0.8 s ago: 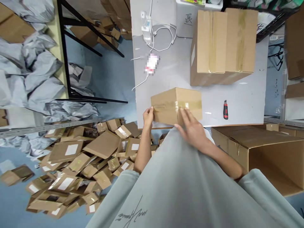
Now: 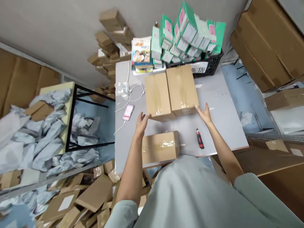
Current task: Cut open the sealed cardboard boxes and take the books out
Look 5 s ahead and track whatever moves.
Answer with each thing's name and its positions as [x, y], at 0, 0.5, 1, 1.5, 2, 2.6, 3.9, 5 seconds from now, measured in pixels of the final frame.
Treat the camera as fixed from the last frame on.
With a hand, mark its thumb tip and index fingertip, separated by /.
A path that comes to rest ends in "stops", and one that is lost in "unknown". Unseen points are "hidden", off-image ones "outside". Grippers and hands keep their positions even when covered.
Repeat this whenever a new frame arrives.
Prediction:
small long cardboard box: [161, 148] [161, 148] [161, 148] [156, 148] [153, 149] [152, 148] [157, 146] [157, 146]
large taped cardboard box with white label: [158, 96] [172, 97] [184, 92] [184, 89] stops
large taped cardboard box: [182, 89] [198, 88] [206, 82] stops
red and black utility knife: [200, 139] [200, 139] [200, 139] [196, 139] [159, 145] [142, 153] [176, 143] [203, 138]
left hand: [149, 115]/[145, 113] [169, 109]/[166, 108] [179, 108]/[174, 104] [141, 146]/[136, 136] [142, 157]/[139, 139] [141, 157]/[140, 139] [150, 143]/[140, 136] [149, 143]/[139, 136]
right hand: [194, 106]/[205, 103] [206, 102]/[207, 101] [202, 121]/[210, 118] [194, 136]/[195, 135] [154, 147]/[162, 147] [138, 155]/[146, 150] [162, 147]/[166, 147] [197, 140]/[198, 142]

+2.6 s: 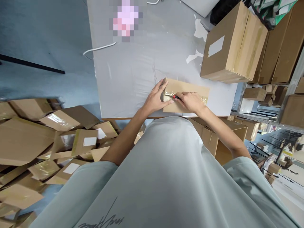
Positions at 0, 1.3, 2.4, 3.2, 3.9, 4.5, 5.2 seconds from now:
small long cardboard box: [185, 97] [187, 96] [186, 96] [194, 97] [195, 94] stops
red and black utility knife: [178, 98] [210, 100] [224, 103] [220, 94] [215, 101] [189, 102] [184, 103]
left hand: [174, 103]/[168, 81] [182, 91]/[167, 77] [180, 90]/[166, 76] [170, 88]/[165, 84] [182, 86]/[181, 78] stops
right hand: [175, 98]/[177, 97] [196, 99]/[194, 101] [219, 102]/[217, 105] [220, 95]/[216, 97] [215, 103]/[214, 97] [190, 106]/[187, 98] [188, 113]/[186, 111]

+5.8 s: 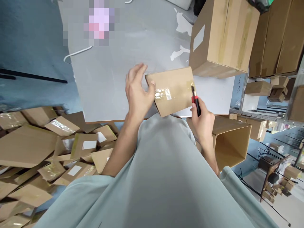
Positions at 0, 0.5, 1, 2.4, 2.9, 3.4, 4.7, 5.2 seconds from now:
small long cardboard box: [172, 91] [171, 89] [172, 89] [156, 95] [170, 96] [167, 95] [167, 93] [171, 93]
red and black utility knife: [196, 101] [197, 99] [196, 95] [185, 95] [200, 99] [184, 93] [175, 97] [192, 97]
left hand: [160, 83]/[153, 67] [194, 89]/[191, 79] [193, 89]/[190, 80] [151, 96]/[142, 76] [150, 96]/[138, 79] [152, 103]/[144, 82] [148, 100]/[146, 83] [159, 88]/[149, 80]
right hand: [194, 105]/[194, 98] [198, 101]/[194, 97] [197, 97]/[192, 93] [182, 89]/[181, 94] [196, 96]/[195, 101] [183, 94]/[183, 92] [178, 97]/[176, 96] [196, 96]/[192, 98]

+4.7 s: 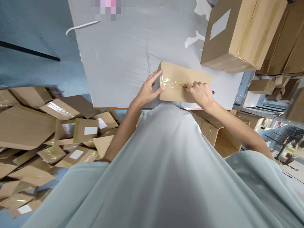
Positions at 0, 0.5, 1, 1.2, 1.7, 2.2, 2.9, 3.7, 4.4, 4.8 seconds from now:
small long cardboard box: [183, 84] [185, 84] [183, 85] [181, 85] [172, 84] [191, 87] [188, 81] [188, 81] [188, 80] [193, 81]
red and black utility knife: [191, 88] [205, 90] [213, 92] [213, 92] [203, 94] [219, 92] [207, 92] [175, 94] [214, 93] [212, 95]
left hand: [165, 89]/[162, 71] [177, 78]/[165, 67] [178, 78]/[164, 67] [173, 79]/[162, 68] [150, 71]/[135, 64] [164, 80]/[161, 73] [173, 71]/[171, 61] [174, 70]/[172, 62] [172, 66]/[168, 55] [213, 89]/[214, 83]
right hand: [195, 88]/[191, 88] [210, 90]/[204, 91] [217, 93]/[210, 92] [219, 93]/[211, 92] [203, 88]/[198, 92] [216, 93]/[212, 88] [205, 95]/[206, 85] [178, 103]/[179, 96] [213, 94]/[211, 91] [213, 98]/[209, 94]

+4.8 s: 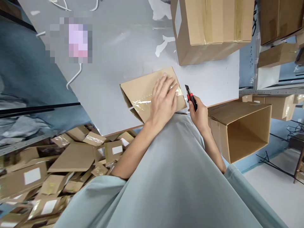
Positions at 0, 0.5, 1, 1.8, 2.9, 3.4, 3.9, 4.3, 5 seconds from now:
small long cardboard box: [151, 95] [153, 94] [149, 95] [154, 92] [137, 104] [168, 93] [162, 102] [161, 100] [170, 100]
red and black utility knife: [191, 98] [185, 94] [184, 95] [187, 106] [197, 95] [201, 90] [179, 94] [161, 105] [205, 92]
left hand: [180, 94]/[181, 85] [178, 91]/[181, 87] [177, 92]/[181, 88] [179, 93]/[180, 86] [95, 114]/[91, 110] [136, 94]/[143, 99] [144, 111]/[137, 97] [150, 113]/[145, 100] [146, 105]/[146, 112]
right hand: [190, 101]/[189, 96] [188, 97]/[183, 91] [184, 100]/[185, 92] [193, 114]/[189, 111] unknown

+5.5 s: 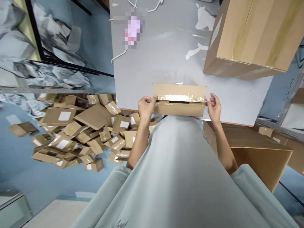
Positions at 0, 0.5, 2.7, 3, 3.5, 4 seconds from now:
small long cardboard box: [180, 101] [177, 100] [175, 90] [178, 89] [178, 90] [179, 93]
wrapped bottle with yellow and white label: hidden [178, 106] [183, 92] [184, 92] [180, 91] [180, 91]
left hand: [155, 97]/[151, 101] [157, 112]/[151, 106] [183, 94]/[184, 88] [180, 97]/[186, 93] [182, 95]/[180, 91] [182, 93]/[182, 87]
right hand: [207, 99]/[209, 93] [198, 96]/[194, 89] [203, 106]/[200, 103] stops

